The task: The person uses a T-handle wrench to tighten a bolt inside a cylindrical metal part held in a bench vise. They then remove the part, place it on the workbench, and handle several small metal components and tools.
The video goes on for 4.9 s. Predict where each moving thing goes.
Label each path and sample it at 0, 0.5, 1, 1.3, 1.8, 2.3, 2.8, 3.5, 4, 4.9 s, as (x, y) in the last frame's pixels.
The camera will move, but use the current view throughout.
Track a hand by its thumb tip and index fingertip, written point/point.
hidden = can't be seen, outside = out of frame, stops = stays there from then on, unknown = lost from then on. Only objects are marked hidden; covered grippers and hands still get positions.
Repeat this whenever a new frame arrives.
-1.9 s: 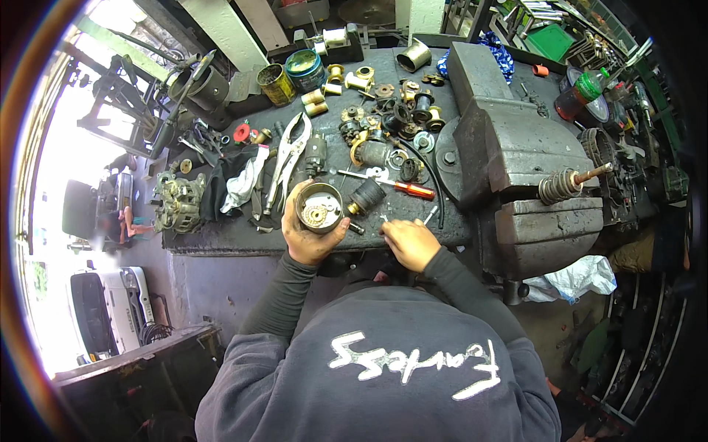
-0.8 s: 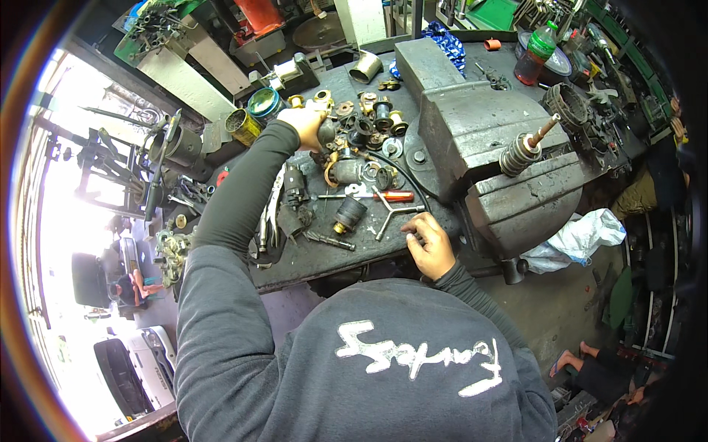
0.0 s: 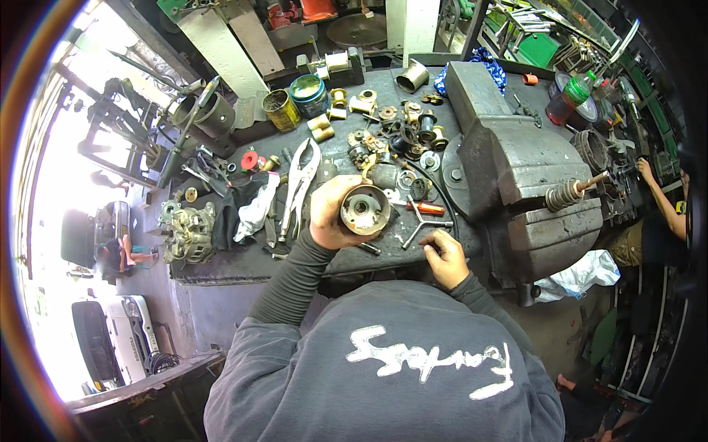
cylindrical metal cup housing: (364, 211) (381, 180) (366, 146) (360, 132) (365, 140) (328, 220) (372, 279) (347, 244) (294, 201) (301, 137)
left hand: (381, 223)/(361, 180) (380, 199)/(382, 151) (346, 140)/(355, 123) (346, 144)/(356, 123) (351, 158)/(359, 120) (353, 231)/(324, 197) (389, 281)/(359, 255) (360, 261)/(342, 225) (317, 206)/(295, 188) (308, 147)/(295, 125)
right hand: (427, 247)/(423, 243) (431, 250)/(428, 245) (431, 256)/(428, 251) (424, 255)/(422, 250) (418, 256)/(416, 251) (429, 260)/(426, 256) (429, 274)/(424, 272) (420, 229)/(417, 224) (382, 149)/(384, 145) (379, 142)/(382, 142)

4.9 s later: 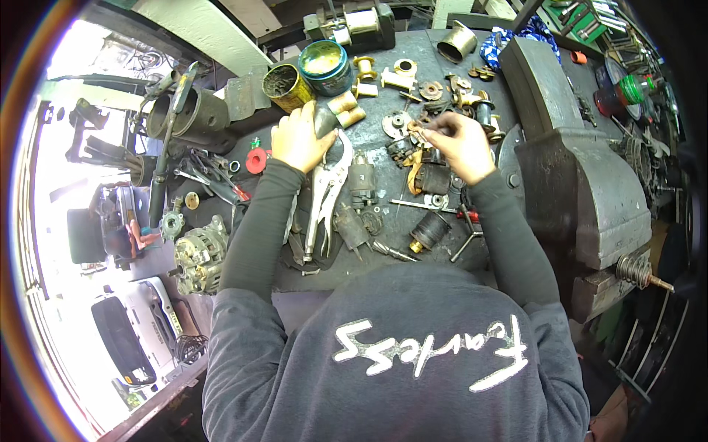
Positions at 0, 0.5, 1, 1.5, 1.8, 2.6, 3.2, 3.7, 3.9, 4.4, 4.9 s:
black flanged bushing: hidden (452, 128) (452, 128) (452, 128) (452, 128) (452, 128) (452, 128) (452, 126) (459, 113) stops
left hand: (331, 133)/(311, 104) (380, 196)/(379, 195) (369, 204)/(367, 202) (371, 204)/(370, 202) (396, 186)/(393, 183) (375, 180)/(396, 194) (386, 190)/(400, 199) (385, 196)/(393, 200) (381, 196)/(391, 200) stops
right hand: (429, 134)/(431, 131) (475, 236)/(468, 237) (481, 243)/(475, 242) (474, 239)/(472, 237) (473, 217)/(473, 214) (468, 228)/(471, 217) (473, 191)/(482, 190) (455, 143)/(471, 121) (473, 111)/(484, 95) (423, 140)/(436, 137) (437, 125)/(443, 124)

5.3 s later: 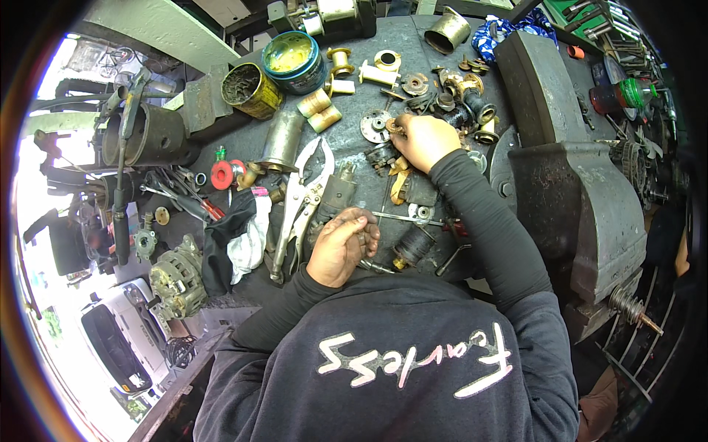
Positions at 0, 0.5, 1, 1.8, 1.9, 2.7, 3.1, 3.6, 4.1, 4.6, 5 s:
handful of small nuts and washers: hidden hidden hidden hidden hidden hidden (490, 175) hidden hidden hidden (523, 370)
grey cylindrical part with orange strap: (418, 189) (418, 189) (418, 189) (414, 167) (415, 170) (415, 170) (415, 170) (419, 159) (415, 164) (408, 185) (408, 185)
left hand: (359, 216)/(371, 220) (354, 218)/(365, 222) (357, 219)/(368, 221) (366, 222)/(377, 224) (362, 223)/(374, 225) (384, 211)/(389, 210) (407, 202)/(398, 176) (418, 170)/(418, 127) (403, 168)/(382, 133) (361, 260)/(366, 258) (442, 311)/(441, 307)
right hand: (396, 135)/(406, 132) (404, 108)/(409, 110) (450, 150)/(447, 139) (433, 147)/(452, 139) (502, 132)/(488, 148) (432, 174)/(432, 170) (498, 164)/(488, 167) (430, 179)/(431, 176) (424, 184)/(424, 185) (523, 267)/(512, 273) (540, 358)/(532, 354)

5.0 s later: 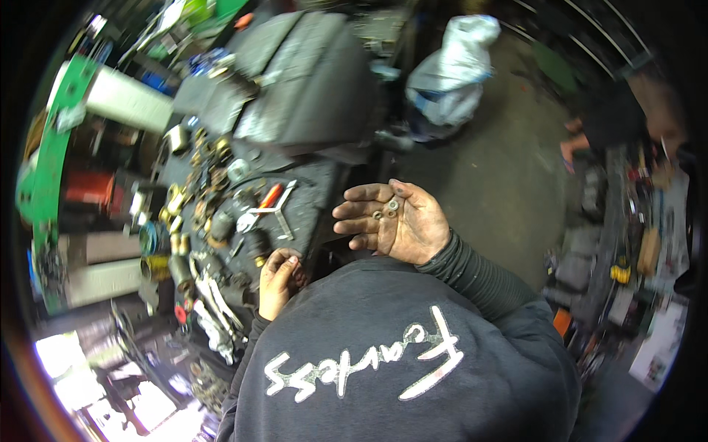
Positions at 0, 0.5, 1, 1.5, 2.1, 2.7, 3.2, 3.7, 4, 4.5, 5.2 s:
handful of small nuts and washers: (388, 209) (577, 365) (580, 403) (602, 393) (619, 384) hidden hidden hidden hidden hidden hidden
left hand: (292, 257)/(297, 255) (541, 284)/(537, 286) (606, 342)/(598, 354) (626, 360)/(620, 372) (625, 374)/(621, 386) (600, 361)/(599, 363) (600, 357)/(598, 357) (605, 362)/(603, 364) (589, 367)/(588, 368) (601, 357)/(599, 356) (597, 363)/(596, 362)
right hand: (396, 176)/(346, 193) (590, 358)/(589, 340) (581, 410)/(592, 391) (619, 391)/(625, 376) (623, 399)/(623, 391) (571, 402)/(573, 398) (568, 397)/(569, 395) (565, 396)/(565, 393) (559, 396)/(560, 394) (566, 391)/(566, 389) (580, 385)/(579, 382)

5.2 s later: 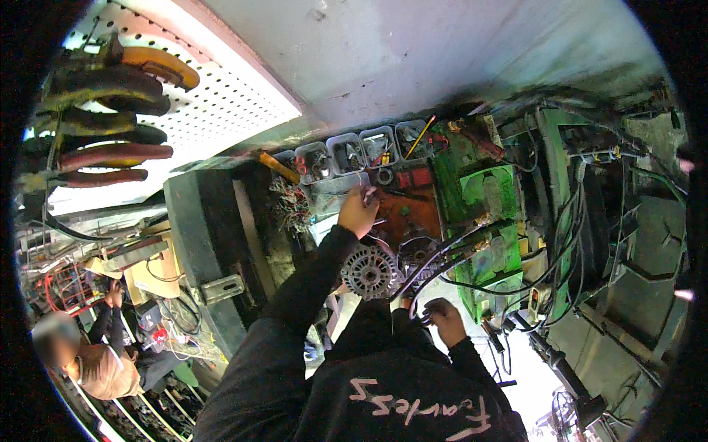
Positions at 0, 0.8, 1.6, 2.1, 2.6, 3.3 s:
left hand: (372, 202)/(370, 194) (391, 163)/(386, 153) (344, 248)/(341, 243) (374, 287)/(371, 276) (460, 328)/(463, 325) (451, 398)/(451, 389)
right hand: (429, 314)/(426, 306) (435, 325)/(429, 316) (402, 215)/(393, 203) (425, 315)/(421, 304) (457, 377)/(456, 375) (292, 422)/(288, 418)

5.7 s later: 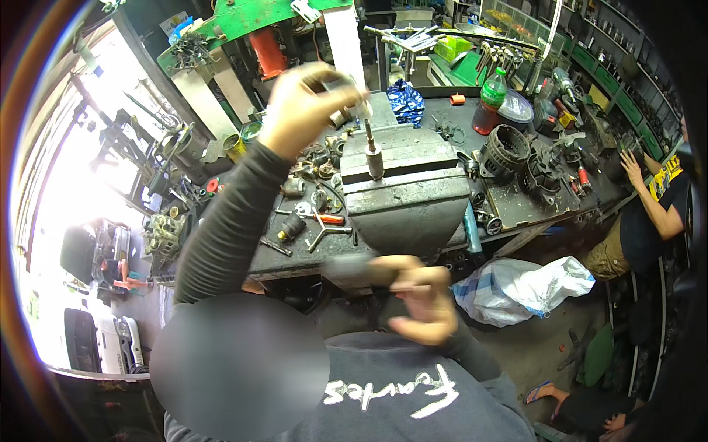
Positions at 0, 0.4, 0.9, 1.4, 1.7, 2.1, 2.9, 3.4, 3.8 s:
metal shaft with cylindrical body: (374, 158) (374, 158) (374, 158) (374, 151) (375, 152) (375, 152) (357, 118) (294, 140) (278, 133)
long steel vise handle: (382, 269) (333, 295) (361, 293) (388, 291) (450, 278) (495, 263) (374, 297) (397, 289) (406, 290)
left hand: (364, 106)/(353, 101) (274, 121)/(276, 127) (320, 123)/(314, 105) (385, 174)/(373, 158) (386, 173)/(374, 162) (387, 173)/(371, 158) (378, 137)/(367, 126) (303, 122)/(306, 130) (297, 138)/(302, 139)
right hand: (412, 316)/(428, 277) (313, 306)/(301, 295) (333, 307)/(329, 301) (363, 301)/(363, 295) (433, 271)/(459, 243) (460, 267)/(463, 253) (363, 303)/(363, 297) (377, 303)/(382, 299) (381, 302)/(384, 298)

